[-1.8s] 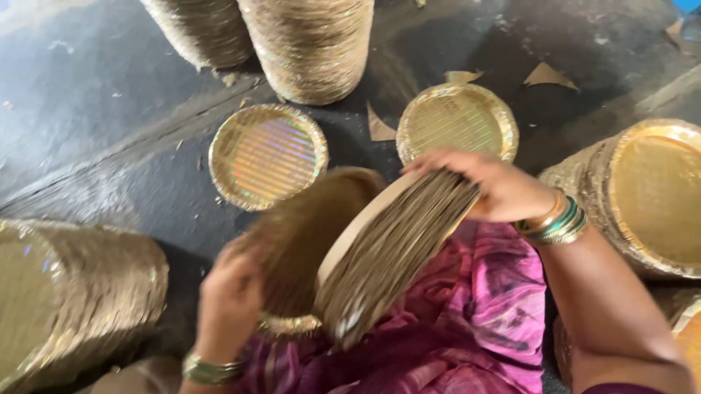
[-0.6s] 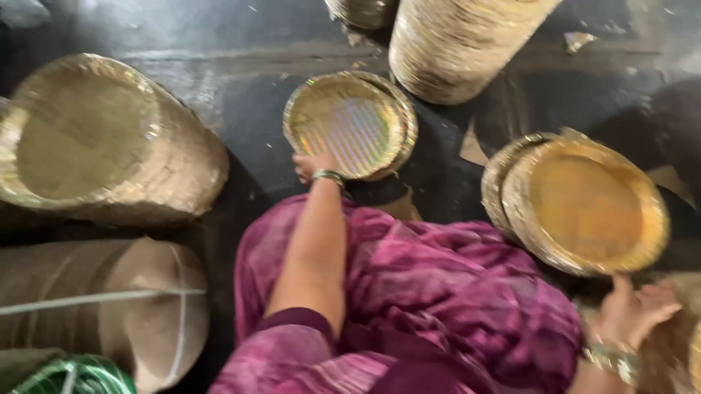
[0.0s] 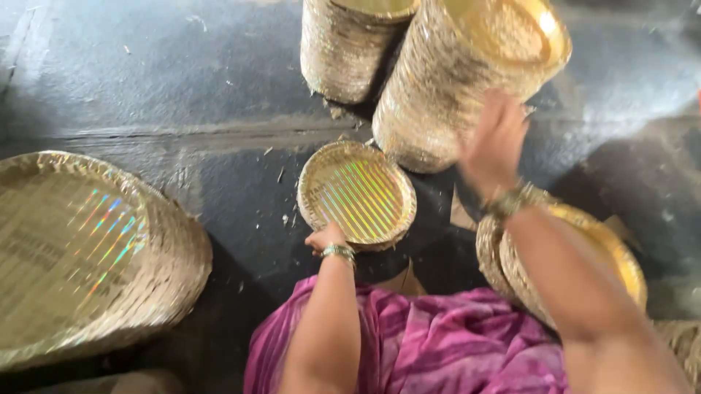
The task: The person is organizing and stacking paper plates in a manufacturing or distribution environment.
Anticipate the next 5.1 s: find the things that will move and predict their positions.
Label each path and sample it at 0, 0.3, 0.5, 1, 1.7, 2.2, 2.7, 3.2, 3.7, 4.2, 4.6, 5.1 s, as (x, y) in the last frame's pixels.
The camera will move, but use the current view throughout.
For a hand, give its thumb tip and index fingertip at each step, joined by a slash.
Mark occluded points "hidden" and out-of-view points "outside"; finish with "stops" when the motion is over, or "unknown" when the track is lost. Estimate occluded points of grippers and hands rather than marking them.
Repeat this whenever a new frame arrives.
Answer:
bunch of holographic paper plates: (357, 195) (360, 195) (368, 202) (408, 245) (418, 274) (412, 282) (454, 368) hidden hidden hidden hidden hidden
thick bunch of gold paper plates: (506, 31) (508, 29) (501, 26) (504, 7) outside (479, 221) outside outside outside outside outside outside
left hand: (334, 223)/(317, 236) (345, 217)/(322, 222) (357, 224)/(333, 216) (380, 252)/(360, 228) (392, 277)/(371, 247) (384, 265)/(372, 233) (430, 372)/(421, 282) outside outside outside outside outside
right hand: (455, 132)/(493, 87) (467, 89)/(486, 57) (478, 82)/(493, 65) (530, 30)/(547, 10) outside (513, 336)/(501, 320) outside outside outside outside outside outside

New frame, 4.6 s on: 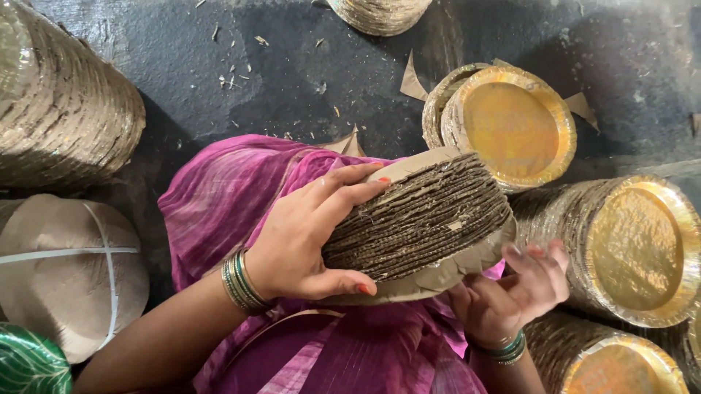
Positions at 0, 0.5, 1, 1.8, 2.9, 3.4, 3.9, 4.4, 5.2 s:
thick bunch of gold paper plates: (414, 227) (412, 231) (409, 243) (405, 250) (404, 255) (400, 257) (401, 259) stops
left hand: (377, 291)/(379, 178) (379, 291)/(380, 180) (377, 300)/(380, 189) (374, 303)/(376, 194) stops
right hand: (443, 281)/(475, 278) (478, 268)/(482, 297) (473, 261)/(476, 256) (493, 280)/(494, 286) (484, 268)/(484, 256) (480, 266)/(480, 269) (491, 265)/(493, 250) (481, 276)/(480, 254) (480, 286)/(478, 265)

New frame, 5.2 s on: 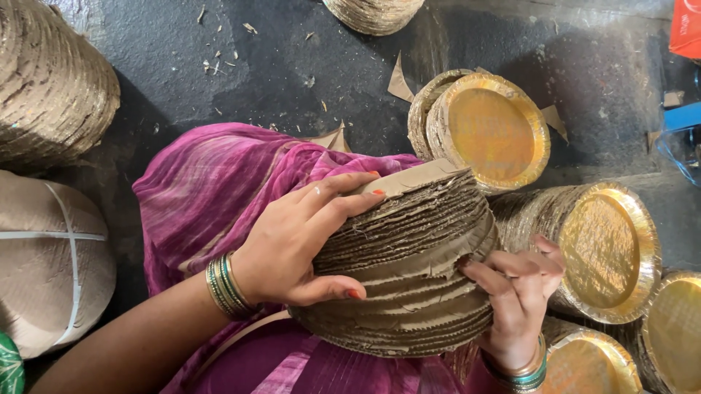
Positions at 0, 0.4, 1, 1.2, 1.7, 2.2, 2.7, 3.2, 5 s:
left hand: (366, 297)/(374, 192) (365, 295)/(374, 191) (367, 301)/(376, 196) (366, 300)/(377, 196) (366, 299)/(376, 195) (369, 308)/(382, 204) (370, 307)/(383, 205) (371, 310)/(386, 209) (371, 309)/(391, 208)
right hand: (469, 285)/(468, 265) (478, 276)/(468, 269) (461, 303)/(484, 264) (448, 307)/(476, 245) (446, 306)/(469, 252) (460, 307)/(486, 248) (439, 305)/(473, 248) (468, 308)/(482, 246) (459, 312)/(475, 244)

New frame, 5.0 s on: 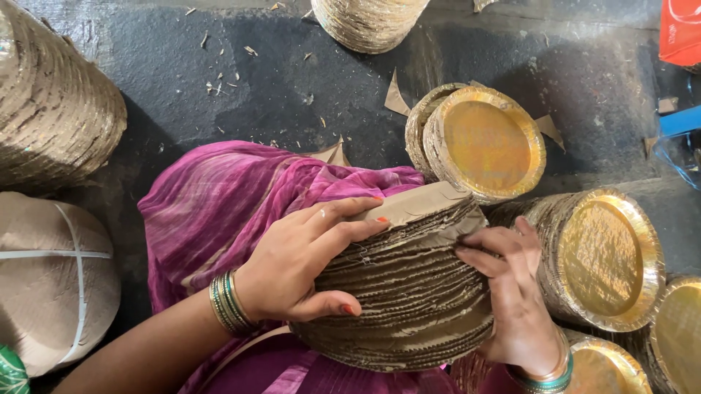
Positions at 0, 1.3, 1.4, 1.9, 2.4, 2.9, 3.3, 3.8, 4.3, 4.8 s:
bunch of holographic paper plates: hidden hidden hidden hidden hidden (406, 189) (407, 185) (407, 204) (283, 185) (289, 166)
thick bunch of gold paper plates: (396, 276) (398, 277) (398, 277) (397, 278) (396, 279) (398, 288) (404, 281) (422, 304) (567, 227) (575, 161)
left hand: (363, 315)/(380, 218) (375, 307)/(405, 227) (374, 305)/(404, 223) (375, 309)/(405, 221) (379, 290)/(412, 244) (353, 240)/(399, 233) (343, 243)/(378, 235) (316, 232)/(369, 215) (203, 181)/(215, 136) (220, 164)/(219, 121)
right hand: (455, 319)/(464, 250) (457, 318)/(465, 241) (454, 319)/(465, 243) (446, 319)/(459, 240) (455, 314)/(466, 242) (456, 314)/(470, 246) (464, 314)/(475, 238) (469, 343)/(473, 283) (591, 294)/(601, 288) (569, 226)/(576, 222)

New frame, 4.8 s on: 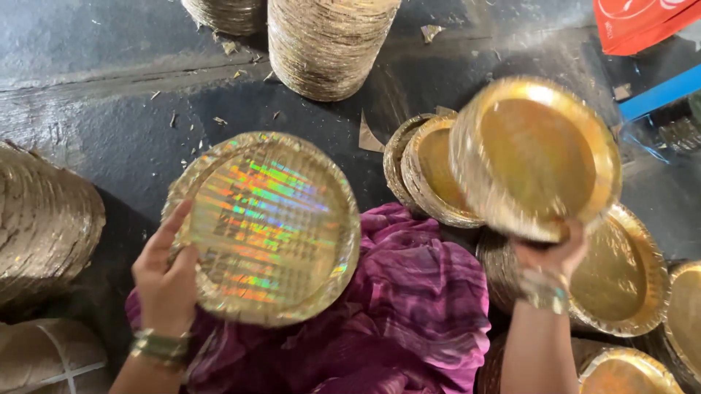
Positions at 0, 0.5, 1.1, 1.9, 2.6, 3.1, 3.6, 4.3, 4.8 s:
bunch of holographic paper plates: (266, 228) (292, 213) (310, 190) outside outside outside (254, 227) (396, 301) (411, 330)
thick bunch of gold paper plates: (536, 159) (480, 141) (469, 142) stops
left hand: (195, 245)/(186, 202) (236, 222)/(228, 189) (245, 215)/(226, 172) (296, 197)/(300, 181) (307, 206)/(310, 186) (276, 191)/(281, 172) (262, 203)/(298, 188) outside/(375, 262) outside/(391, 279)
right hand: (548, 220)/(553, 214) (490, 181)/(486, 187) (398, 239)/(409, 204) outside outside (331, 24)/outside (296, 341)/(286, 308) (385, 335)/(374, 298) (464, 320)/(480, 312)

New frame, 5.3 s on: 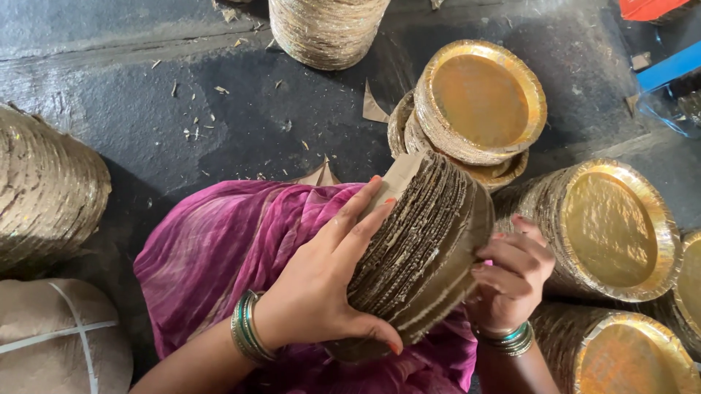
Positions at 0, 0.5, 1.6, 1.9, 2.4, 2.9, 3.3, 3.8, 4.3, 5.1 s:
bunch of holographic paper plates: (416, 252) (419, 253) (416, 257) (416, 258) (421, 261) (417, 264) (416, 266) (410, 270) stops
left hand: (398, 354)/(389, 196) (398, 357)/(390, 201) (397, 356)/(388, 204) (399, 356)/(389, 205) (397, 360)/(390, 207) (396, 360)/(388, 209) (395, 362)/(389, 212) (392, 356)/(383, 209) stops
right hand: (452, 253)/(482, 264) (458, 253)/(475, 254) (458, 258)/(454, 244) (464, 256)/(461, 250) (451, 269)/(466, 239) (452, 271)/(455, 232) (446, 270)/(460, 246) (452, 269)/(464, 252) (456, 275)/(458, 233) (445, 279)/(449, 246)

